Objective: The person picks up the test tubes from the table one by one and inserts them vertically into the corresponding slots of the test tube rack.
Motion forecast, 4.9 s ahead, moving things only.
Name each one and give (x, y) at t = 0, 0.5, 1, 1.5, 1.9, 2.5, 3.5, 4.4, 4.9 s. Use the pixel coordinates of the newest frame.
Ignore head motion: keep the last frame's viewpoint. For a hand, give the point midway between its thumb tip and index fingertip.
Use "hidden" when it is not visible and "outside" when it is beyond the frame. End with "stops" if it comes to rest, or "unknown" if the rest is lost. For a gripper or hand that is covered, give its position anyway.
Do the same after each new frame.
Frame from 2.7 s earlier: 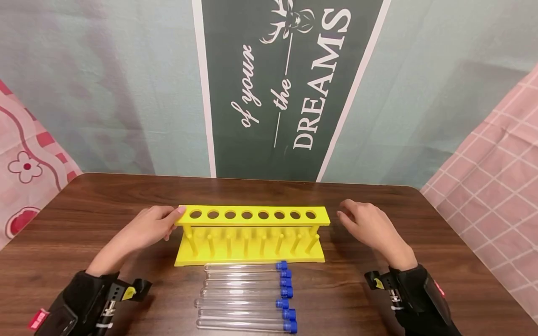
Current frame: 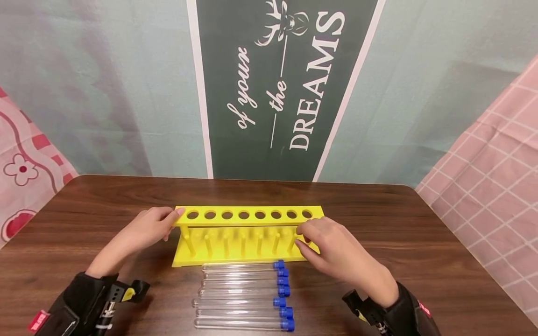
clear test tube with blue cap: (245, 324) (245, 324) (245, 324) (245, 324) (245, 324) (243, 330) (245, 329) (259, 296) (277, 283)
right hand: (305, 246) (291, 263) (278, 295) (272, 323) (272, 333) outside (275, 331) (289, 300) (300, 285)

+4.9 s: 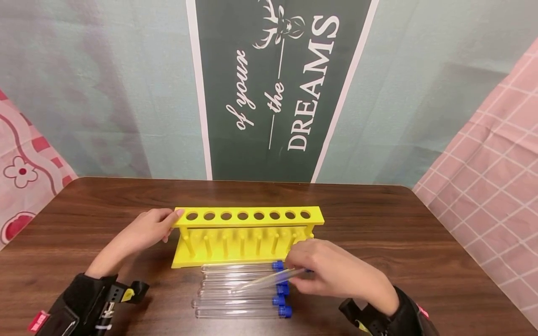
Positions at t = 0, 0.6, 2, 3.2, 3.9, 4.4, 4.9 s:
clear test tube with blue cap: (276, 279) (302, 258) (313, 228) (305, 227) (278, 210) (248, 201) (232, 198)
right hand: (298, 281) (321, 260) (326, 224) (311, 226) (283, 205) (250, 195) (235, 191)

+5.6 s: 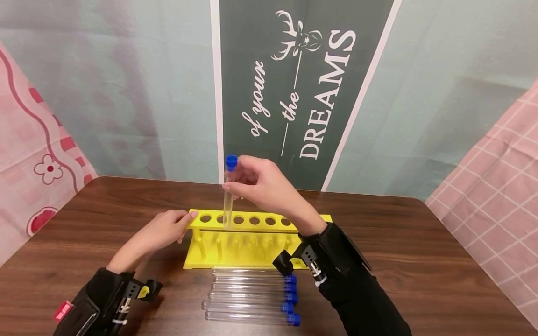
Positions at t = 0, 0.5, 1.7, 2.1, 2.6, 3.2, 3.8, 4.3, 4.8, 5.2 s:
clear test tube with blue cap: (230, 193) (217, 188) (206, 198) (206, 207) (208, 214) stops
right hand: (230, 187) (217, 179) (204, 190) (206, 199) (207, 208) (207, 210) (209, 211) (225, 207) (241, 213) (251, 233)

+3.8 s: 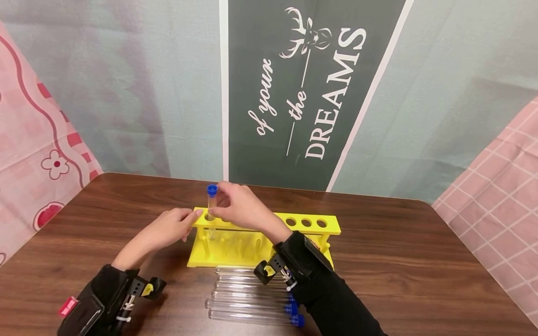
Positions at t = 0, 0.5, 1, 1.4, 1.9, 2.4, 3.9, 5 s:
right hand: (214, 210) (231, 206) (247, 213) (256, 233) (268, 257) (272, 291) (274, 328) (273, 332)

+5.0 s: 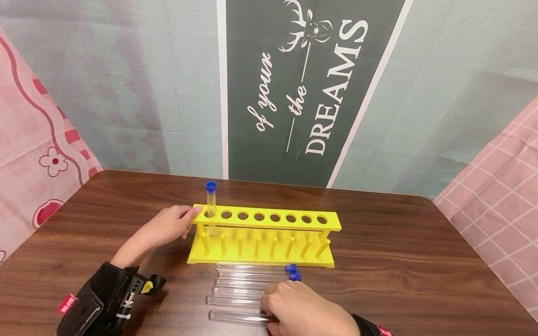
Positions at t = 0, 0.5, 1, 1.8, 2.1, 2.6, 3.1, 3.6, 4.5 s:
clear test tube with blue cap: (257, 318) (259, 305) (266, 279) (281, 263) (286, 257) (287, 255) (290, 255) (292, 252) (296, 249)
right hand: (273, 329) (278, 316) (282, 293) (297, 268) (300, 262) (304, 258) (305, 257) (306, 256) (304, 250)

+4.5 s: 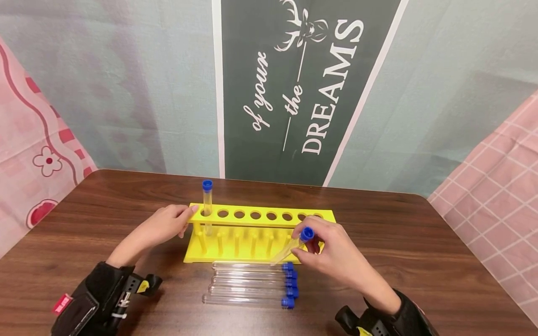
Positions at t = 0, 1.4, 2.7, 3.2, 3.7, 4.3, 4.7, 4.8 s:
clear test tube with blue cap: (292, 248) (291, 248) (284, 235) (274, 227) (262, 214) (256, 203) (250, 196) (248, 194)
right hand: (300, 249) (295, 248) (288, 235) (277, 225) (265, 210) (258, 198) (253, 189) (251, 188)

